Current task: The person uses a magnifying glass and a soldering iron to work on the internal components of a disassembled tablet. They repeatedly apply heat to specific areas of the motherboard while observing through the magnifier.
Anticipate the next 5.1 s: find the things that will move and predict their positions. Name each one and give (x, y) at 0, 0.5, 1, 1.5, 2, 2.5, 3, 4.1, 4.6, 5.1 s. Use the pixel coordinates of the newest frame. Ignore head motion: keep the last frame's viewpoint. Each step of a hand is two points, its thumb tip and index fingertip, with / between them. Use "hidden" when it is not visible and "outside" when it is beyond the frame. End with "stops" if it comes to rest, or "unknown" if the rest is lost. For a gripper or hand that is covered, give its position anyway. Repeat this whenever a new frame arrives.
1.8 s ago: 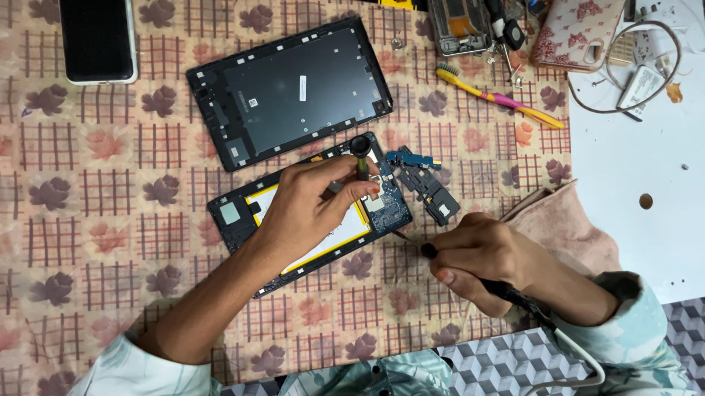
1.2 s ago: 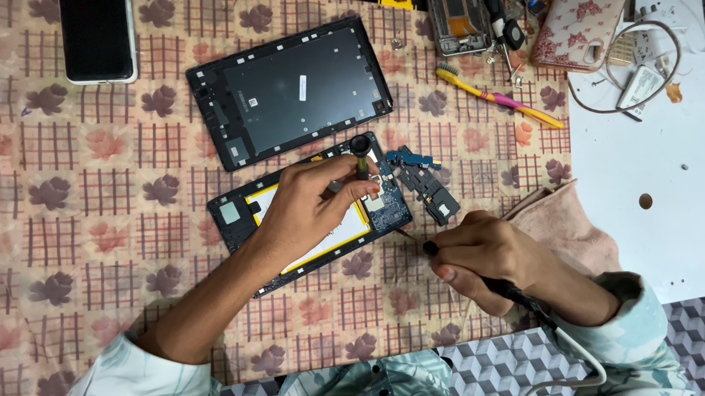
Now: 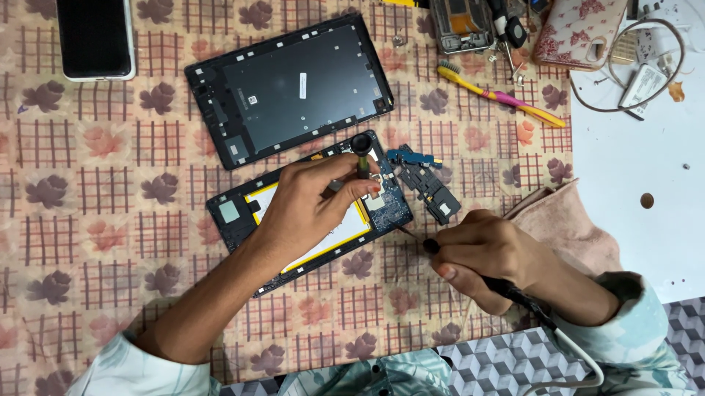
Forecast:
black soldering iron with white cord: (475, 271) (476, 271) (475, 270) (473, 269) (471, 266) (477, 258) (485, 206) (507, 235) (489, 261) (489, 267)
green and black screwdriver with round cap: (365, 169) (365, 169) (364, 169) (365, 170) (365, 169) (364, 168) (358, 164) (364, 173) (351, 163) (343, 159)
left hand: (374, 188)/(370, 175) (374, 187)/(369, 175) (374, 186)/(371, 174) (373, 187)/(370, 174) (375, 186)/(372, 173) (374, 184)/(370, 172) (368, 179)/(369, 172) (371, 186)/(372, 175) (360, 174)/(364, 172) (355, 169)/(359, 164)
right hand: (450, 262)/(457, 273) (450, 260)/(461, 272) (446, 260)/(462, 272) (443, 258)/(458, 273) (447, 257)/(456, 270) (460, 257)/(455, 269) (505, 196)/(455, 221) (522, 232)/(516, 257) (490, 274)/(507, 275) (488, 277)/(510, 287)

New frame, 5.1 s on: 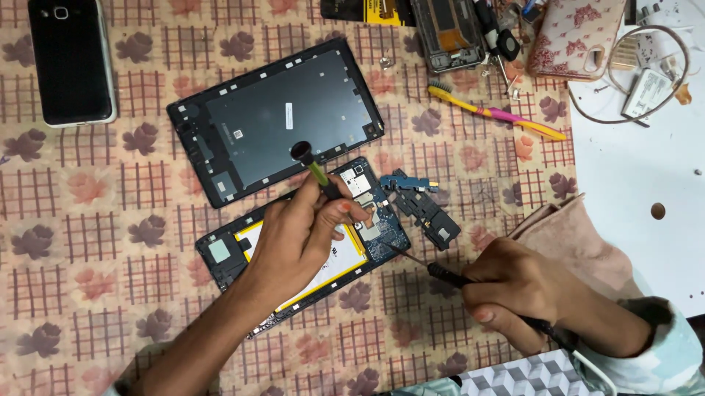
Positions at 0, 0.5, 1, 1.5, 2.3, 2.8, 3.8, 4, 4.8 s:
right hand: (479, 306)/(503, 314) (474, 311)/(498, 318) (472, 314)/(504, 321) (469, 315)/(500, 323) (469, 317)/(499, 324) (469, 319)/(493, 323) (475, 320)/(498, 323) (474, 318)/(498, 324) (476, 321)/(504, 329)

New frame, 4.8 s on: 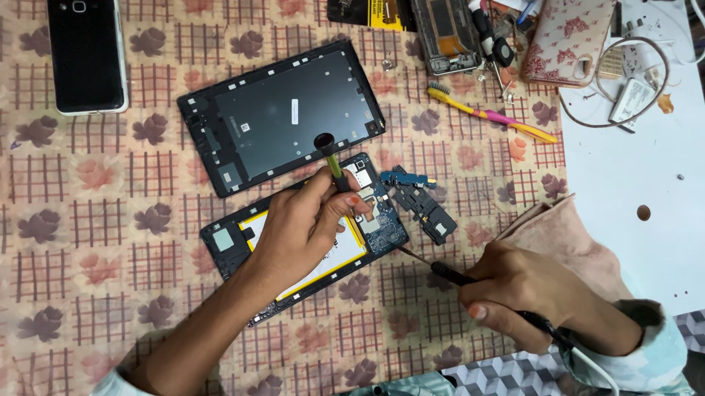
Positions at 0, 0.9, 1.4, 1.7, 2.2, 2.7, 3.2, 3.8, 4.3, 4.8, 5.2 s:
right hand: (476, 308)/(503, 317) (470, 310)/(488, 318) (461, 310)/(475, 314) (461, 311)/(477, 315) (462, 310)/(483, 318) (463, 308)/(485, 315) (461, 307)/(482, 315) (462, 303)/(485, 313) (466, 303)/(490, 315) (465, 304)/(487, 315) (462, 308)/(488, 316)

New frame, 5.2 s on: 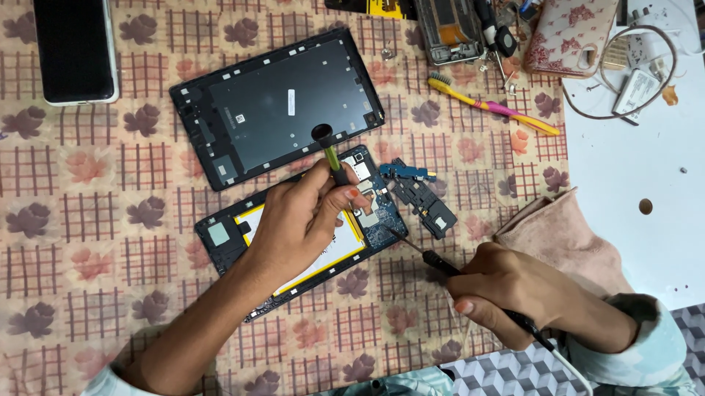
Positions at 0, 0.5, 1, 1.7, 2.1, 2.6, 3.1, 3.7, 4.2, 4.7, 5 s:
right hand: (462, 303)/(487, 311) (464, 300)/(488, 311) (486, 321)/(502, 314) (476, 304)/(498, 313) (472, 320)/(500, 319) (471, 328)/(501, 320) (470, 325)/(501, 318) (473, 335)/(501, 322) (467, 335)/(496, 323) (475, 336)/(500, 320) (468, 333)/(495, 324)

